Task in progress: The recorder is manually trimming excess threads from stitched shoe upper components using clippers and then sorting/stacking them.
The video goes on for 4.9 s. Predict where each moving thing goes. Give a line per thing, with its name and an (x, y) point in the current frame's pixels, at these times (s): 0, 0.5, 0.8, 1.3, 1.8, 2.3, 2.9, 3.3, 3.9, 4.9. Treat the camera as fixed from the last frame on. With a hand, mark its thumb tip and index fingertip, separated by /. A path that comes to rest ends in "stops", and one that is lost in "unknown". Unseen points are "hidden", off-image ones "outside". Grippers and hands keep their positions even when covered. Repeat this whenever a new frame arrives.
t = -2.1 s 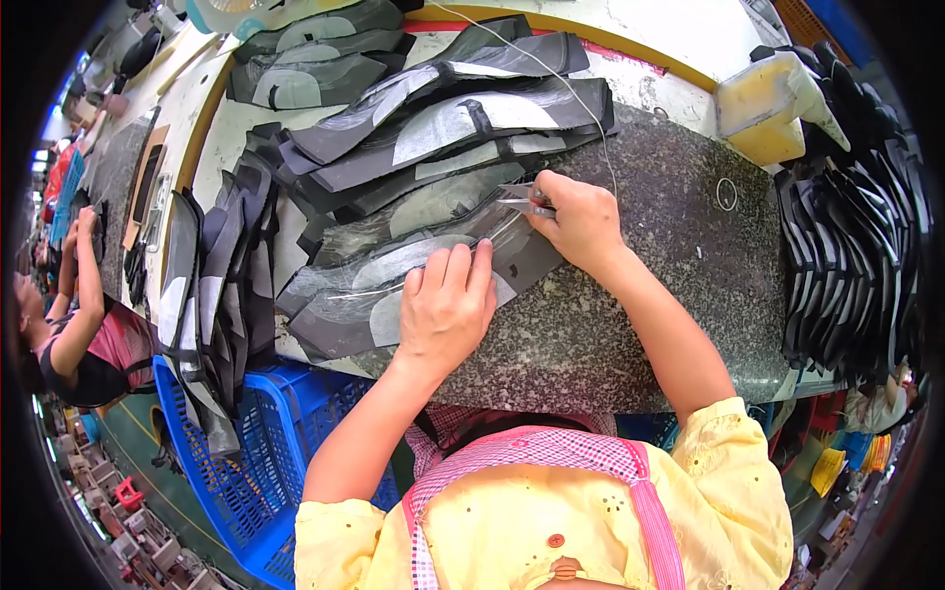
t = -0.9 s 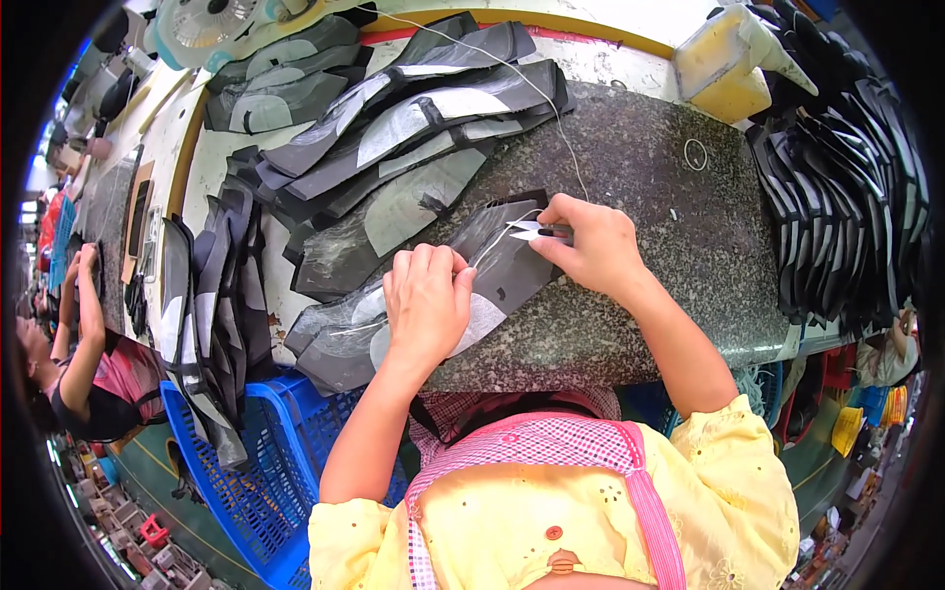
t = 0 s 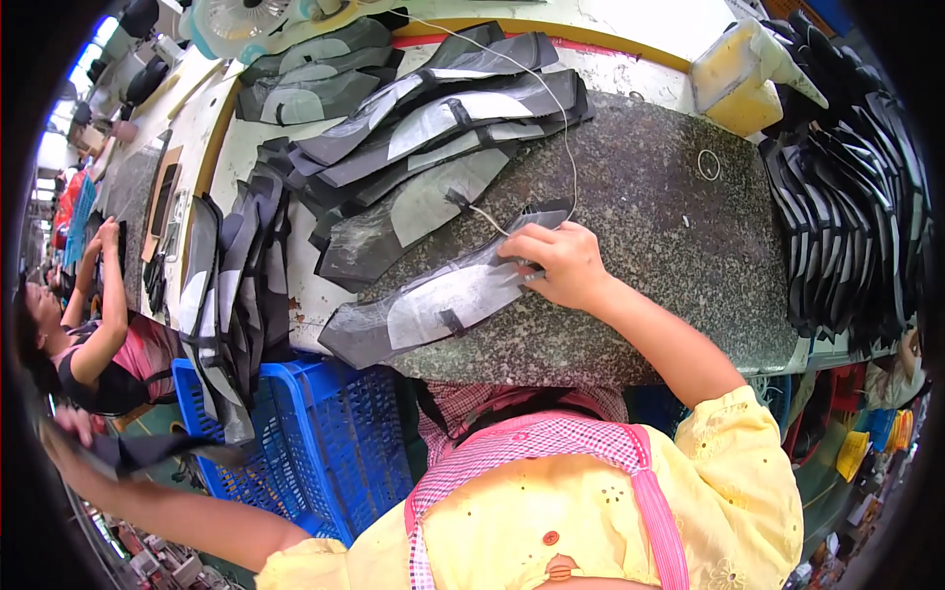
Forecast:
metal thread clippers: (529, 265) (522, 217) (532, 224) (594, 251) (570, 319) (526, 244) (518, 239) (578, 273) (551, 229) (570, 215)
black and grey shoe upper: (148, 451) (196, 318) stops
black and grey shoe upper: (443, 299) (468, 297) (484, 311) (462, 303) (462, 303) (458, 303) (470, 293) (486, 290) (473, 290) (477, 292)
thin white cord: (569, 147) (581, 138) (563, 130) (564, 141) (486, 198) (499, 180) (497, 175) (528, 170) (593, 161) (595, 149)
left hand: (57, 413)/(64, 407) (279, 261)/(257, 223) (469, 343)/(468, 286) (502, 315)/(505, 239) (516, 378)/(530, 368) (399, 304)/(388, 310) (442, 317)/(438, 293) (476, 317)/(465, 278) (399, 294)/(393, 308) (447, 325)/(431, 287)
right hand: (522, 274)/(509, 253) (513, 223)/(525, 198) (519, 235)/(533, 224) (567, 260)/(581, 270) (548, 324)/(529, 312) (504, 255)/(518, 243) (514, 249)/(527, 235) (566, 278)/(568, 270) (531, 239)/(546, 227) (564, 221)/(569, 209)

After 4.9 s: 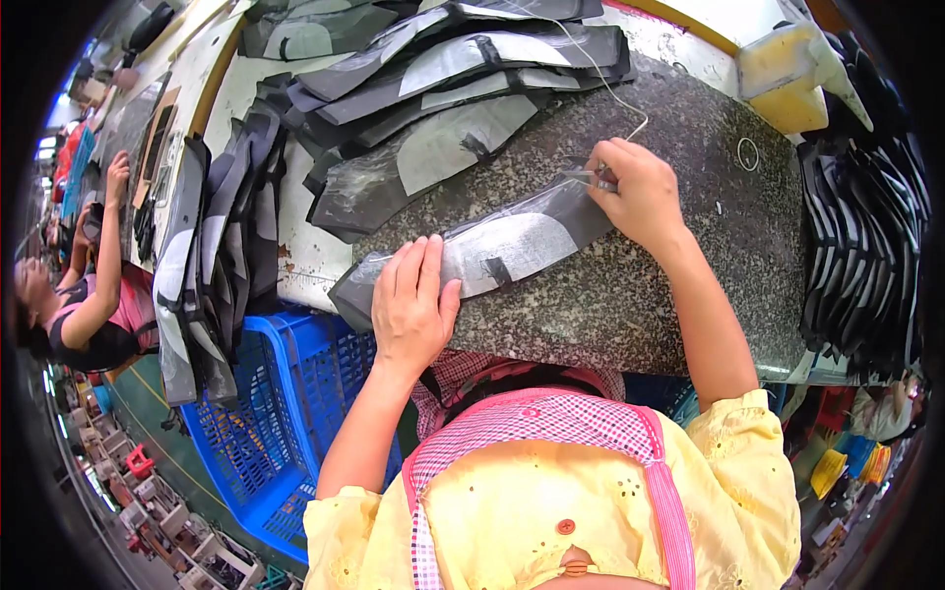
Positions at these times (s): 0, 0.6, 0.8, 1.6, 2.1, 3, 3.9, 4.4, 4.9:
metal thread clippers: (600, 180) (583, 177) (578, 169) (601, 168) (605, 132) (690, 244) (660, 228) (639, 275) (643, 260)
black and grey shoe upper: (487, 251) (469, 255) (470, 252) (481, 247) (125, 232) (191, 252) (177, 261) stops
thin white cord: (638, 114) (635, 108) (638, 115) (602, 89) (562, 37) (710, 121) (730, 137) (713, 144) (687, 144)
left hand: (449, 284)/(436, 240) (547, 244)/(547, 198) (550, 245)/(547, 195) (541, 247)/(521, 196) (123, 221)/(112, 200) (150, 249)/(145, 243) (466, 238)/(463, 208) (465, 274)/(463, 238) (390, 152)/(393, 139)
right hand: (591, 185)/(600, 173) (576, 188)/(591, 176) (574, 179)/(590, 166) (613, 173)/(620, 157) (609, 141)/(619, 122) (687, 234)/(698, 239) (653, 228)/(662, 224) (640, 272)/(649, 267) (646, 267)/(650, 260)

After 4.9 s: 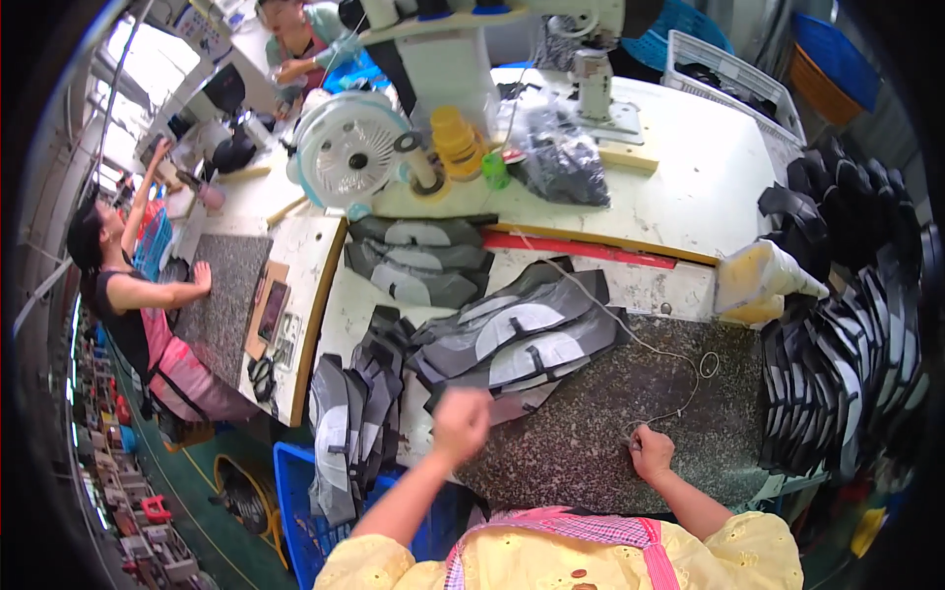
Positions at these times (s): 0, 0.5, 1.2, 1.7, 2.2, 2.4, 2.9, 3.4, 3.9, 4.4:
metal thread clippers: (633, 441) (648, 442) (681, 382) (674, 366) (663, 343) (642, 362) (613, 395) (647, 398) (635, 431) (622, 460)
bunch of black and grey shoe uppers: (421, 260) (430, 264) (361, 244) (544, 445) (549, 401) (543, 422) (537, 424) (536, 449) (527, 446) (526, 445)
thin white cord: (672, 354) (658, 352) (639, 331) (575, 281) (587, 301) (595, 306) (604, 315) (582, 355) (590, 350) (612, 382)
left hand: (482, 403)/(483, 397) (386, 271)/(380, 224) (328, 280)/(318, 254) (507, 452)/(509, 418) (510, 423)/(500, 398) (508, 440)/(500, 414) (535, 402)/(522, 382) (534, 431)/(527, 411) (584, 484)/(576, 453) (579, 488)/(574, 484)
right hand: (635, 445)/(638, 441) (640, 444)/(650, 442) (684, 390)/(689, 395) (744, 289)/(743, 298) (639, 338)/(649, 338) (620, 361)/(631, 358) (595, 400)/(601, 391) (633, 395)/(636, 391) (731, 373)/(732, 369) (602, 476)/(604, 467)

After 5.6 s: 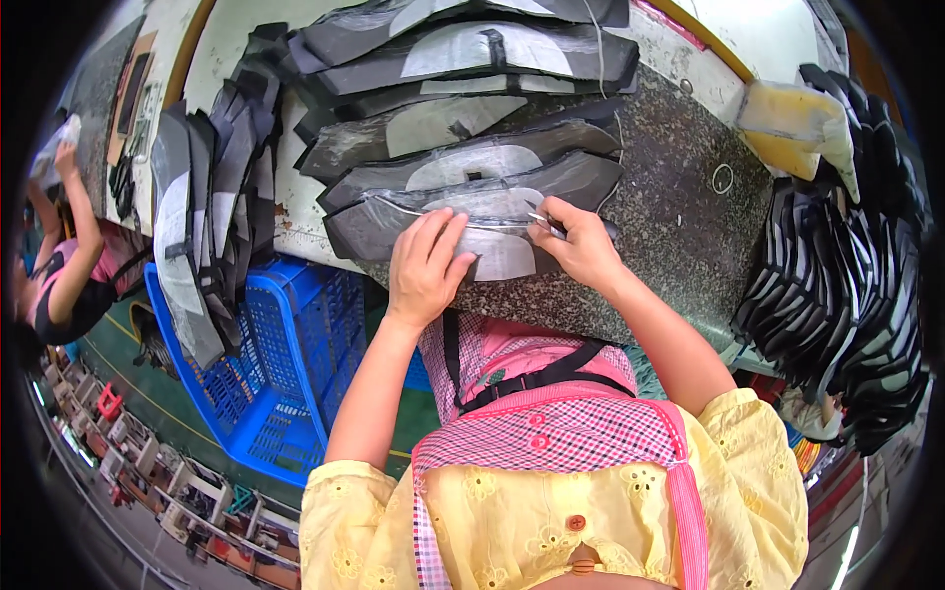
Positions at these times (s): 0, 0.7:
bunch of black and grey shoe uppers: (470, 206) (488, 195)
left hand: (473, 253)/(462, 216) (520, 257)/(533, 220)
right hand: (537, 230)/(551, 226) (562, 223)/(575, 216)

